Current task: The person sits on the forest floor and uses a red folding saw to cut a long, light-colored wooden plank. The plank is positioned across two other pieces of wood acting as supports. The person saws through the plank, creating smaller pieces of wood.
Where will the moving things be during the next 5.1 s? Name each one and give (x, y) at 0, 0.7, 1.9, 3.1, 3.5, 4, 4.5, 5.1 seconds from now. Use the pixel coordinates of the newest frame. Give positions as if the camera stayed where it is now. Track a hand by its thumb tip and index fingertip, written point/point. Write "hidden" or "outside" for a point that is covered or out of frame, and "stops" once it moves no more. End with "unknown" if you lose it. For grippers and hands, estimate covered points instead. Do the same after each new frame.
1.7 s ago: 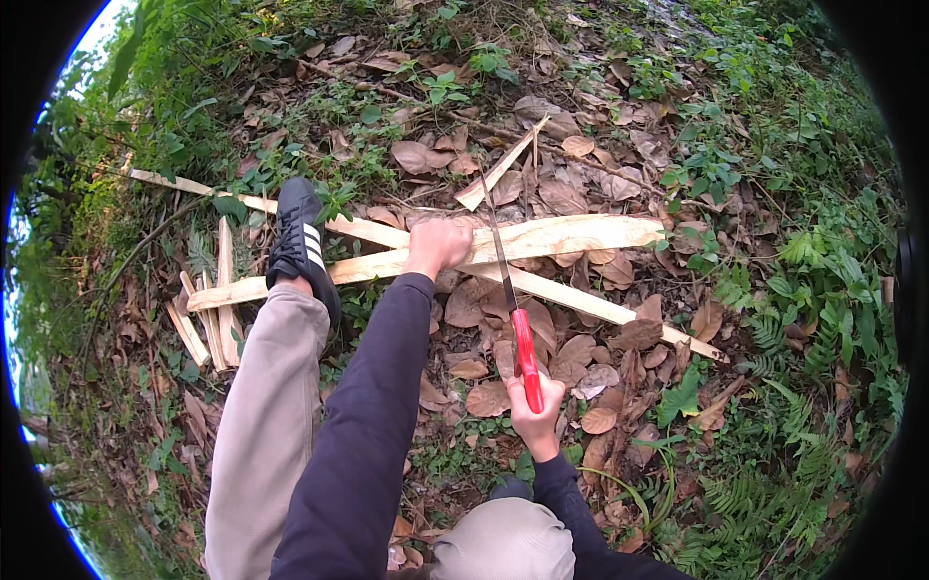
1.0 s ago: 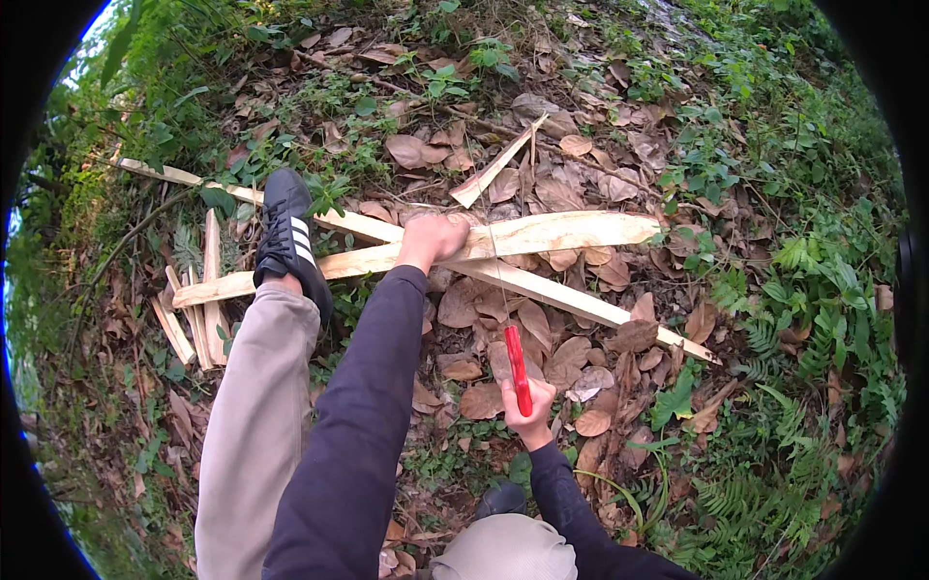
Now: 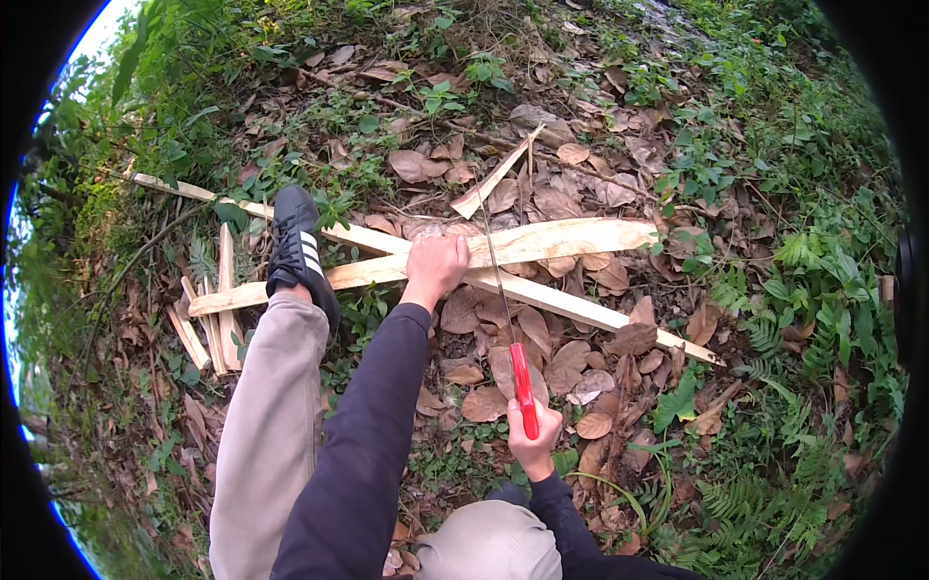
red-handled folding saw: (517, 351) (521, 398) (530, 381) (538, 379) (520, 382) (524, 362) (531, 374) (524, 348)
left hand: (463, 238)/(453, 253) (463, 237)/(451, 256) (462, 238)/(450, 232) (455, 256)/(442, 244) (463, 264)/(443, 243) stops
right hand: (513, 402)/(516, 412) (514, 445)/(518, 452) (530, 437)/(532, 447) (537, 439)/(543, 449) (515, 440)/(519, 447) (521, 422)/(525, 429) (528, 432)/(532, 442) (522, 405)/(525, 417)

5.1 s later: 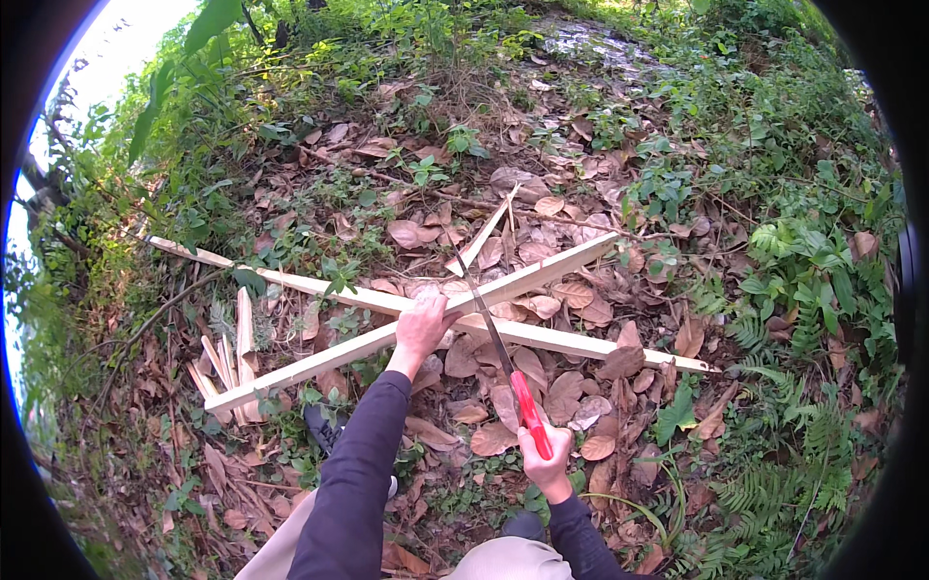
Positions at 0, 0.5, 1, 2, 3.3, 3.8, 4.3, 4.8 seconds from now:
red-handled folding saw: (518, 380) (515, 361) (516, 352) (505, 353) (482, 386) (491, 408) (502, 428) (477, 369)
wide light-colored wooden plank: (424, 318) (421, 319) (419, 324) (422, 320) (406, 346) stops
left hand: (461, 316)/(442, 303) (459, 314)/(440, 305) (464, 318)/(444, 307) (458, 308)/(442, 298) (395, 325)/(393, 343) stops
right hand: (522, 430)/(526, 442) (531, 411)/(536, 423) (530, 400)/(536, 411) (514, 408)/(519, 417) (490, 437)/(493, 442) (498, 461)/(503, 468) (507, 475)/(508, 476) (485, 419)/(488, 426)

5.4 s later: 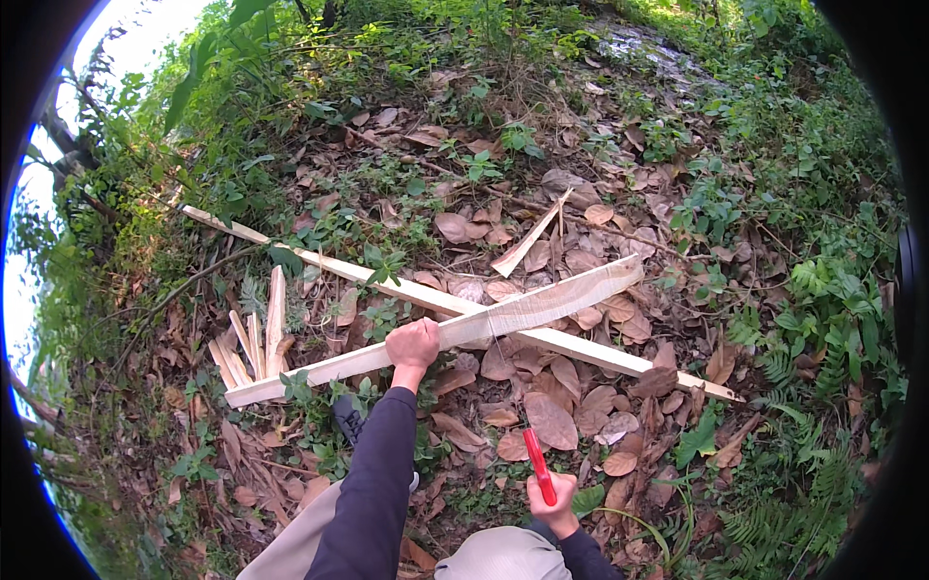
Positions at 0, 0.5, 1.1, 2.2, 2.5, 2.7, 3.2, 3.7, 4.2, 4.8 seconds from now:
red-handled folding saw: (528, 434) (511, 393) (519, 408) (514, 381) (492, 337) (523, 388) (493, 330) (525, 389) (537, 377) (519, 384)
left hand: (428, 318)/(423, 334) (433, 313)/(430, 328) (421, 308)/(418, 323) (437, 309)/(417, 327) (456, 327)/(417, 331) stops
right hand: (529, 474)/(532, 480) (514, 439)/(518, 447) (519, 456)/(517, 457) (522, 440)/(531, 455) (500, 385)/(509, 402) (528, 447)/(532, 458) (502, 378)/(511, 392) (533, 444)/(532, 445) (542, 437)/(539, 440) (526, 442)/(530, 453)

